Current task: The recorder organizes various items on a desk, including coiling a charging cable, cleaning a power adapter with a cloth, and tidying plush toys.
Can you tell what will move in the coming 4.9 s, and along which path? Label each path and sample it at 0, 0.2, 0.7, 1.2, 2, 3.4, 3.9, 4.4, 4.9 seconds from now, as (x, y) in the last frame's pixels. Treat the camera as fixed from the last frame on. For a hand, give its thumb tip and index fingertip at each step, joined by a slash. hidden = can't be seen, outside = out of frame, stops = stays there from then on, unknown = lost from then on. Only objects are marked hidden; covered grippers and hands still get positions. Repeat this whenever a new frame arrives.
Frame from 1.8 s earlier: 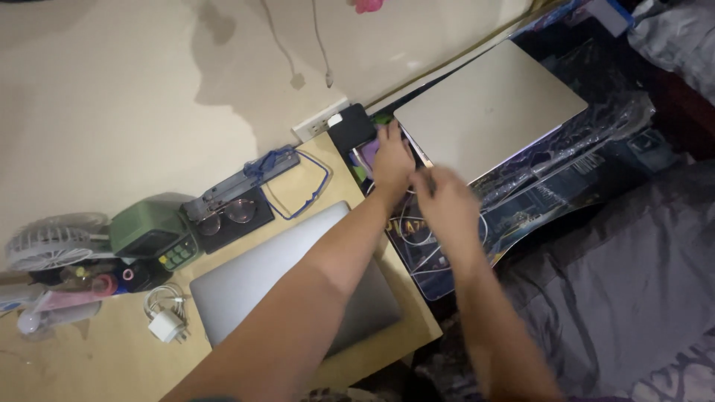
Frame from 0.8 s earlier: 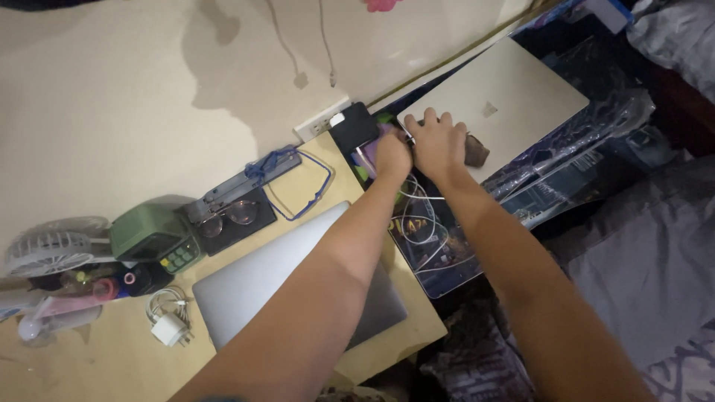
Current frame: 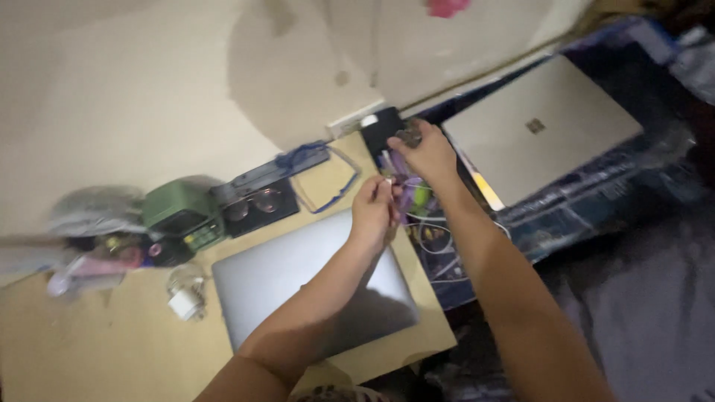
black power adapter with white plug: (381, 128) (381, 126) (435, 152) (369, 215) outside outside outside outside outside
long white charging cable: (431, 231) (411, 226) (429, 251) (317, 307) outside outside outside outside outside
green camouflage cloth: (412, 137) (436, 165) (450, 176) (340, 348) outside outside outside outside outside
left hand: (389, 181)/(396, 183) (367, 190)/(375, 188) (378, 210)/(387, 210) (331, 259)/(355, 268) outside outside outside outside outside
right hand: (389, 144)/(412, 121) (360, 147)/(405, 105) (408, 180)/(454, 131) (359, 257)/(322, 246) outside outside outside outside outside

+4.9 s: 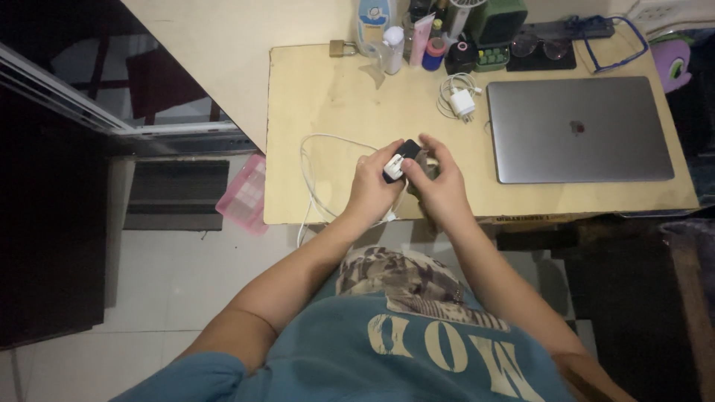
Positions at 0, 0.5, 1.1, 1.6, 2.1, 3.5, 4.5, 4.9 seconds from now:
black power adapter with white plug: (401, 161) (398, 159) (375, 158) (380, 154) (380, 143) (375, 153) (366, 140) (376, 131)
long white charging cable: (316, 190) (315, 192) (313, 188) (314, 192) (313, 193) (313, 196) (314, 190) (405, 197)
green camouflage cloth: (428, 179) (416, 181) (377, 138) (388, 121) (431, 124) (415, 137) (405, 184) (400, 188)
left hand: (404, 177)/(402, 141) (404, 170)/(397, 142) (353, 134)/(389, 126) (349, 136)/(381, 124) (335, 128)/(384, 122) (344, 138)/(373, 131) (337, 123)/(371, 120) (365, 118)/(382, 108)
right hand: (404, 164)/(419, 139) (398, 177)/(406, 151) (382, 151)/(381, 122) (393, 141)/(398, 120) (434, 115)/(429, 115) (421, 127)/(417, 117) (414, 177)/(400, 155) (419, 152)/(393, 155)

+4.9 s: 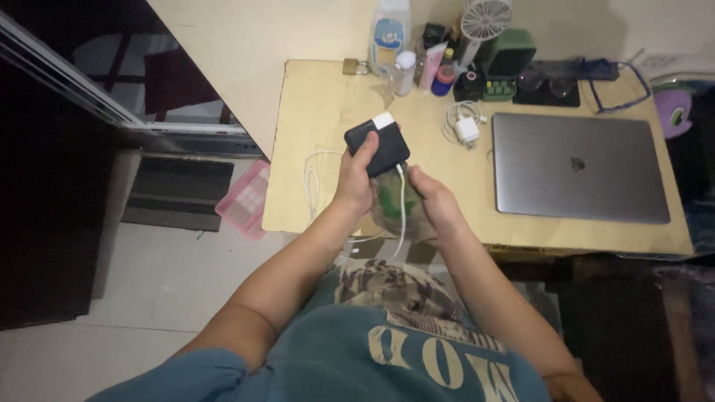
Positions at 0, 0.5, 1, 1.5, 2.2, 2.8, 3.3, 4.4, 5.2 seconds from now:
black power adapter with white plug: (378, 145) (370, 145) (375, 131) (380, 146) (383, 137) stops
long white charging cable: (401, 212) (402, 208) (368, 245) (392, 249) (328, 197) (320, 195) (319, 195) (399, 213) (405, 171)
green camouflage cloth: (397, 203) (405, 192) (407, 208) (448, 193) (449, 198) (426, 177) (421, 176) (437, 182) (416, 223)
left hand: (368, 132)/(385, 124) (362, 133)/(382, 126) (373, 128)/(384, 121) (382, 136)/(385, 136) (442, 163)/(439, 150) (409, 158)/(408, 151) (418, 167)/(420, 165) (405, 161)/(409, 146) (388, 132)/(396, 129)
right hand: (418, 169)/(392, 171) (424, 177)/(399, 162) (410, 179)/(395, 191) (460, 167)/(443, 174) (464, 176)/(452, 169) (438, 165)/(439, 144) (428, 165)/(421, 150) (464, 156)/(442, 150) (421, 200)/(405, 196)

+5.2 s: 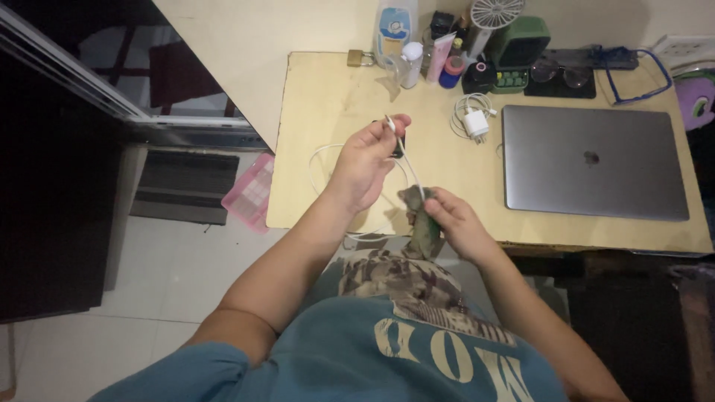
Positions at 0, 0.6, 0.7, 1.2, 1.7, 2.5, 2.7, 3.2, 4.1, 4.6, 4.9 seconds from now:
long white charging cable: (410, 170) (423, 153) (422, 163) (412, 148) (353, 148) (413, 178) (422, 165) (437, 78) (436, 178) (447, 143) (449, 167)
green camouflage cloth: (421, 222) (419, 200) (417, 203) (429, 199) (428, 220) (454, 195) (506, 194) (481, 185) (429, 163) (559, 175) (459, 168)
left hand: (393, 130)/(401, 126) (422, 150)/(430, 146) (417, 145)/(426, 141) (405, 136)/(421, 130) (243, 51)/(266, 62) (393, 167)/(379, 182) (335, 132)/(317, 161) (417, 142)/(412, 128) (437, 181)/(437, 186) (375, 163)/(374, 175) (436, 174)/(433, 176)
right hand: (427, 199)/(410, 194) (423, 166)/(419, 168) (420, 177)/(417, 179) (428, 178)/(419, 183) (424, 196)/(424, 210) (461, 158)/(448, 182) (525, 150)/(501, 173) (489, 141)/(483, 172) (445, 151)/(444, 167) (634, 161)/(588, 148) (483, 149)/(479, 141)

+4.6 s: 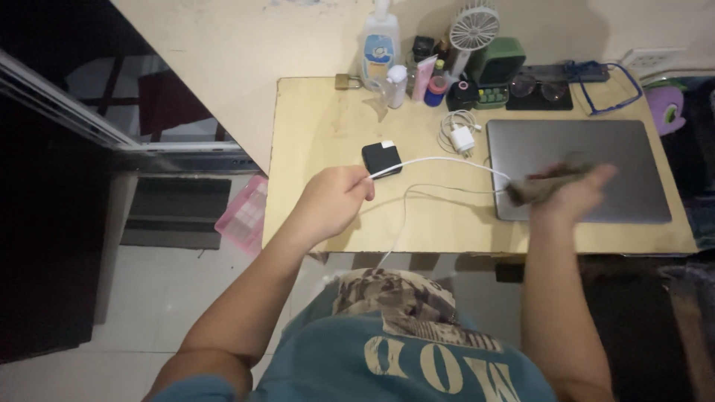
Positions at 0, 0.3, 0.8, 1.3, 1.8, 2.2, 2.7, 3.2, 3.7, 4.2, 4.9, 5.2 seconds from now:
long white charging cable: (436, 160) (439, 184) (432, 207) (432, 203) (431, 183) (433, 165) (450, 199) (451, 198) (451, 191) (441, 207) (449, 203) (453, 199)
green camouflage cloth: (545, 184) (449, 184) (448, 194) (432, 194) (482, 204) (465, 196) (456, 195) (461, 191) (494, 194) (442, 195) (455, 191) (450, 186)
left hand: (368, 183)/(367, 194) (428, 191)/(424, 193) (413, 215)/(407, 222) (433, 207)/(424, 176) (375, 155)/(372, 135) (427, 188)/(395, 112) (434, 191)/(425, 210) (416, 211)/(424, 197) (401, 180)/(388, 206) (451, 219)/(445, 216) (432, 201)/(432, 209) (454, 206)/(444, 204)
right hand: (614, 168)/(570, 157) (471, 164)/(466, 157) (467, 179)/(458, 193) (448, 170)/(446, 198) (503, 170)/(482, 193) (484, 165)/(479, 187) (476, 166)/(472, 190) (480, 160)/(472, 190) (501, 163)/(489, 193) (455, 165)/(457, 187) (475, 163)/(473, 191) (465, 156)/(461, 183)

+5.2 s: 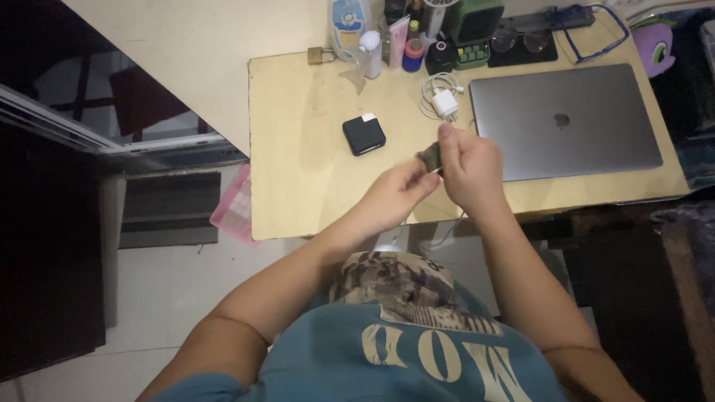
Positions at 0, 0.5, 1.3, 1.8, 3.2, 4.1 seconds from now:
long white charging cable: (436, 172) (420, 154) (414, 142) (414, 174) (415, 179) (397, 180)
green camouflage cloth: (431, 159) (473, 155) (480, 163) (419, 162) (417, 166) (380, 163)
left hand: (437, 179)/(428, 178) (362, 152)/(356, 179) (349, 173)/(348, 186) (425, 177)/(414, 144) (402, 190)/(406, 198) (405, 182)/(414, 191)
right hand: (444, 126)/(443, 154) (488, 124)/(486, 151) (492, 130)/(491, 158) (429, 135)/(436, 158) (425, 136)/(424, 155) (401, 158)/(393, 160)

